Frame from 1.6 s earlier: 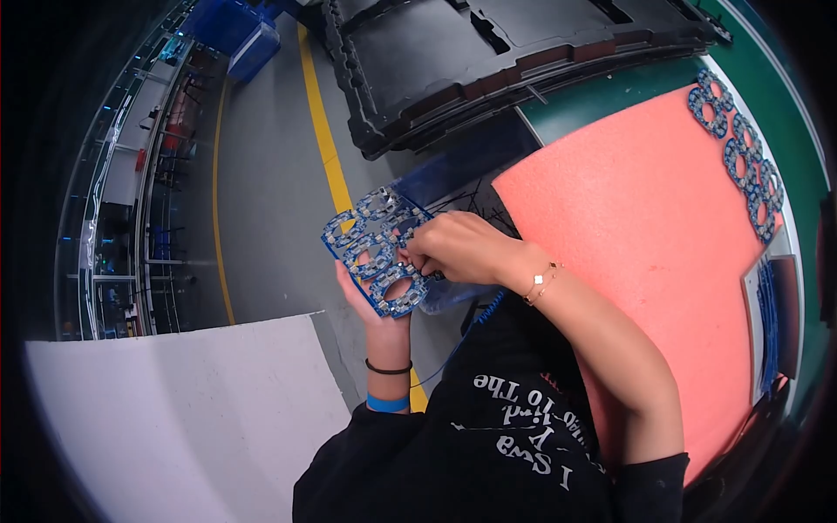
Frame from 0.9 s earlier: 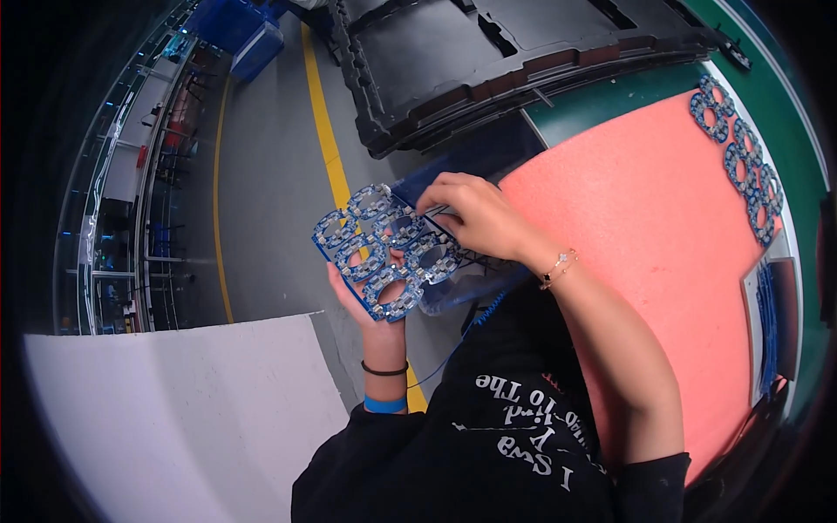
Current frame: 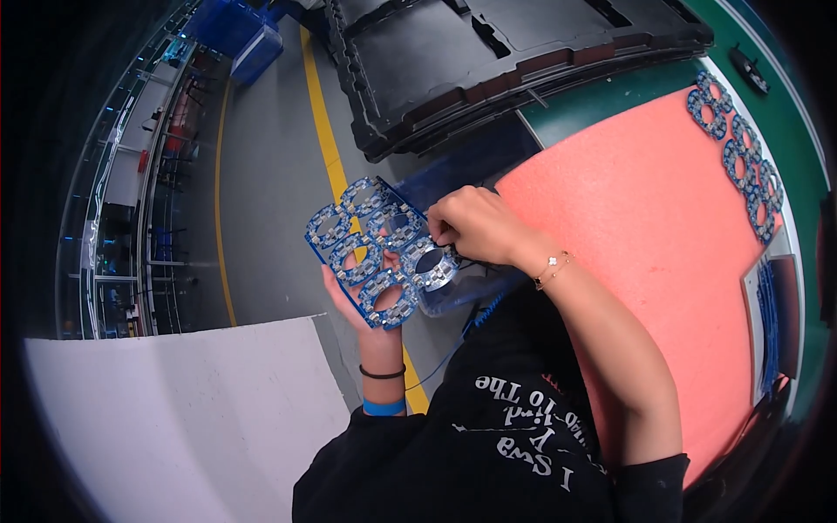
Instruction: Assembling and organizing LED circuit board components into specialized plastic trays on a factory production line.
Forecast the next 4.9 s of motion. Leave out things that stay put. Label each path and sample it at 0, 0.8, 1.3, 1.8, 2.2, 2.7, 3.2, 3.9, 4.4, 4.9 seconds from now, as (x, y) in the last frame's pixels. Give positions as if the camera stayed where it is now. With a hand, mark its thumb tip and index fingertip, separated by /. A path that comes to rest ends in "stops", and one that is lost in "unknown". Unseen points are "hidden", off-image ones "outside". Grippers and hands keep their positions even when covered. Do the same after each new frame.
blue six-ring circuit board panel: (381, 251) (316, 277) (340, 164) hidden hidden hidden hidden hidden hidden hidden
left hand: (323, 262)/(359, 226) (267, 304)/(284, 259) (222, 265)/(296, 155) unknown
right hand: (453, 235)/(448, 232) (403, 252)/(397, 247) (570, 90)/(535, 101) unknown

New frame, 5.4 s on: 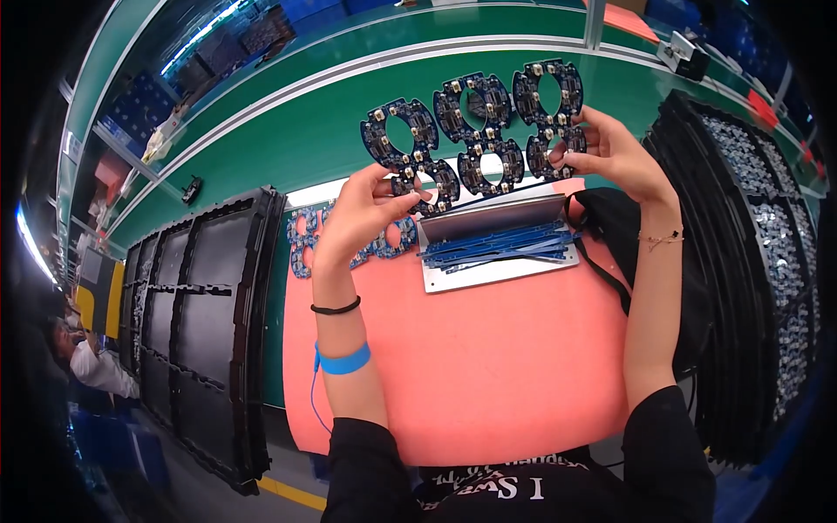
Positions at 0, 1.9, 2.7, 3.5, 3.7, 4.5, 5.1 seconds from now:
blue six-ring circuit board panel: (477, 137) (463, 156) hidden hidden hidden hidden hidden
figure-eight circuit board: hidden hidden (321, 138) (309, 333) (309, 322) (305, 331) (305, 331)
figure-eight circuit board: hidden hidden (478, 165) (396, 208) (361, 325) (351, 312) (358, 314)
figure-eight circuit board: hidden hidden (516, 116) (431, 183) (386, 305) (399, 315) (402, 314)
left hand: (414, 195)/(408, 186) (399, 166)/(404, 193) (290, 140)/(333, 151) (292, 325)/(302, 345) (294, 319)/(294, 324) (424, 347)/(396, 295) (425, 362)/(407, 310)
right hand: (565, 154)/(560, 128) (539, 118)/(527, 129) (509, 130)/(503, 134) (414, 159)/(412, 178) (360, 284)/(366, 302) (417, 219)/(409, 204) (448, 252)/(442, 244)

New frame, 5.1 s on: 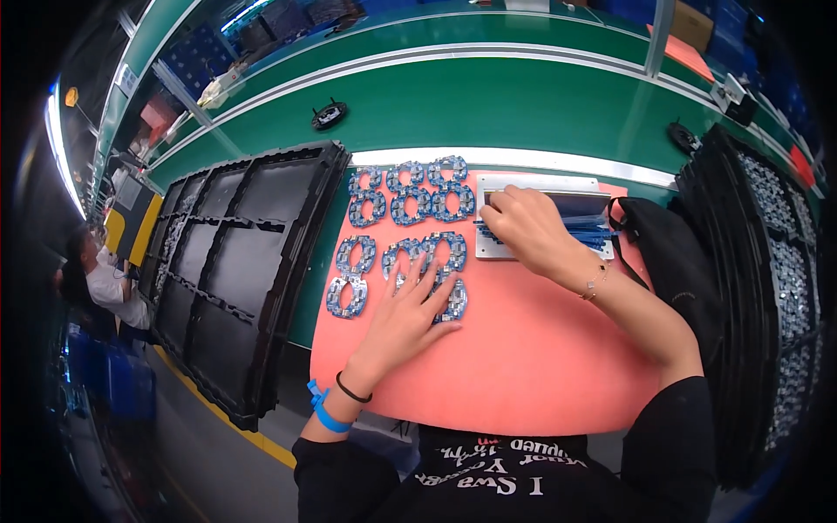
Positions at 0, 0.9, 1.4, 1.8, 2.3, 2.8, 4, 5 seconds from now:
figure-eight circuit board: (404, 271) (400, 279) (394, 290) stops
black plastic compartment tray: (233, 268) (233, 268) (233, 268) (232, 255) (191, 220) (190, 212) (205, 182) (240, 126)
left hand: (459, 326)/(453, 273) (415, 334)/(428, 295) (274, 354)/(247, 313) (264, 344)/(233, 304) (173, 298)/(111, 269) (169, 299)/(106, 268) (426, 59)/(429, 53) (562, 50)/(569, 38)
right hand: (501, 226)/(496, 218) (474, 325)/(455, 299) (471, 325)/(460, 303) (464, 329)/(455, 305) (469, 324)/(461, 303) (420, 305)/(400, 272) (165, 187)/(164, 189) (184, 181)/(194, 167)

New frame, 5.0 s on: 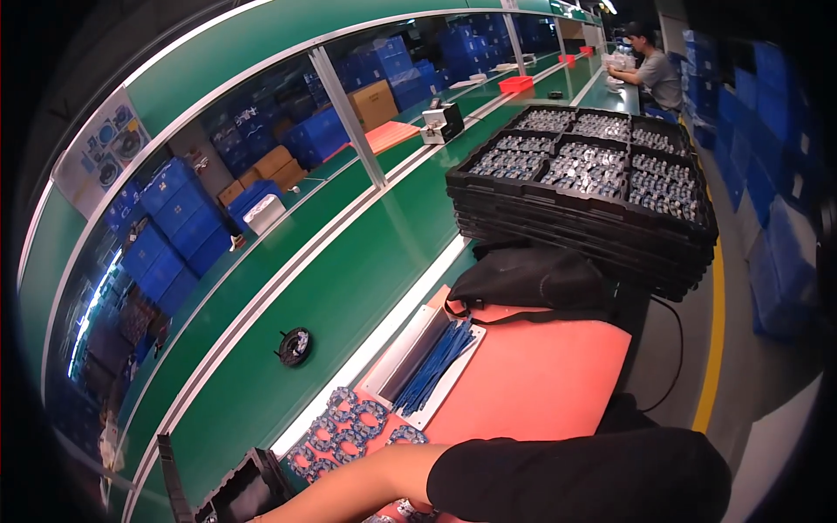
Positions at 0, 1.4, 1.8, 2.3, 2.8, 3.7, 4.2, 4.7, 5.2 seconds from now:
black plastic compartment tray: (170, 477) outside stops

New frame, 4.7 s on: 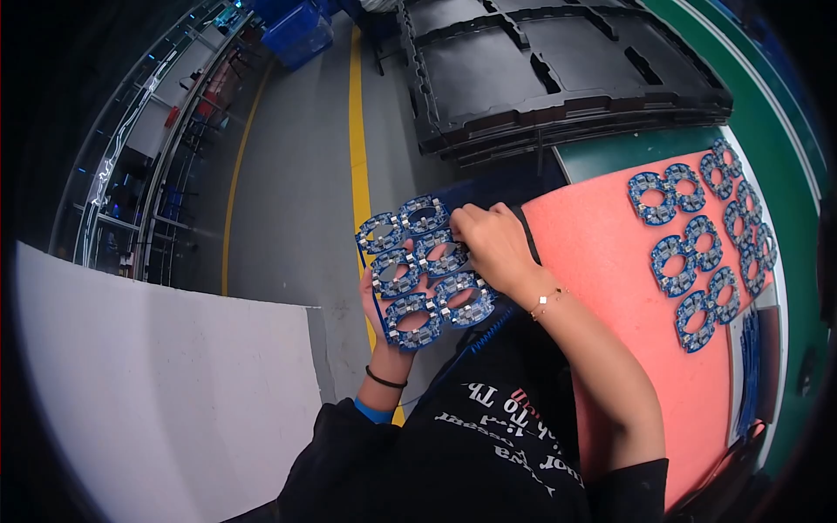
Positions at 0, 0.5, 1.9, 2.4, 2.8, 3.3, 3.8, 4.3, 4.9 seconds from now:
blue six-ring circuit board panel: (425, 271) (432, 272) (446, 273) (452, 278) (461, 279) (466, 280) (467, 288) (479, 295) (487, 299)
left hand: (369, 267)/(415, 234) (378, 262)/(421, 239) (404, 256)/(441, 249) (404, 256)/(449, 246) (410, 258)/(450, 255) (415, 258)/(463, 250) (417, 269)/(469, 260) (427, 273)/(478, 271) (433, 275)/(488, 274)
right hand: (471, 240)/(464, 232) (443, 260)/(435, 248) (453, 259)/(451, 252) (451, 243)/(442, 230) (449, 261)/(448, 256) (438, 262)/(437, 258) (451, 237)/(455, 230) (464, 226)/(459, 217) (451, 239)/(449, 235)

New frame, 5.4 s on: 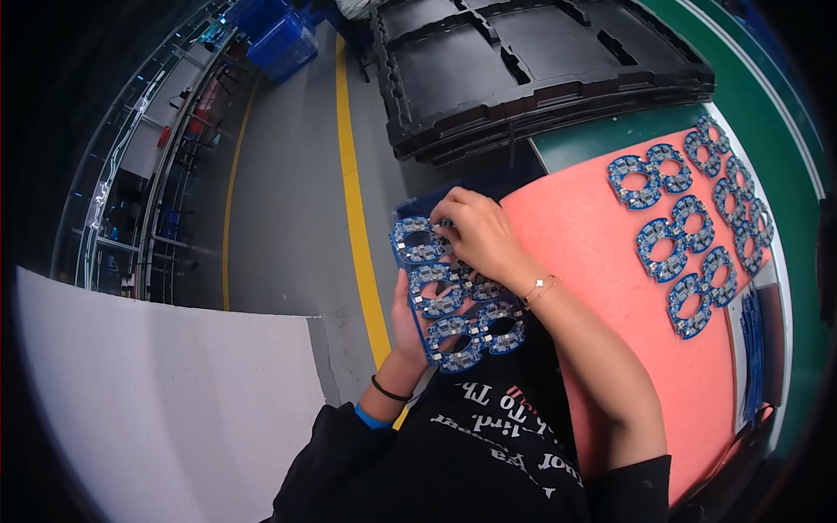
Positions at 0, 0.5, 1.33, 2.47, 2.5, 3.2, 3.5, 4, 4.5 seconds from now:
blue six-ring circuit board panel: (456, 288) (461, 288) (471, 295) (466, 297) (466, 296) (450, 280) (442, 277) (428, 267) (416, 267)
left hand: (402, 269)/(457, 258) (404, 270)/(459, 255) (416, 272)/(474, 269) (419, 269)/(462, 270) (422, 269)/(465, 271) (394, 260)/(434, 250) (394, 257)/(431, 251) (393, 262)/(420, 242) (372, 257)/(404, 238)
right hand: (450, 224)/(445, 218) (448, 220)/(446, 214) (427, 249)/(425, 242) (436, 258)/(430, 248) (437, 258)/(430, 247) (420, 286)/(418, 275) (421, 278)/(420, 272) (419, 245)/(415, 234) (431, 290)/(427, 282)

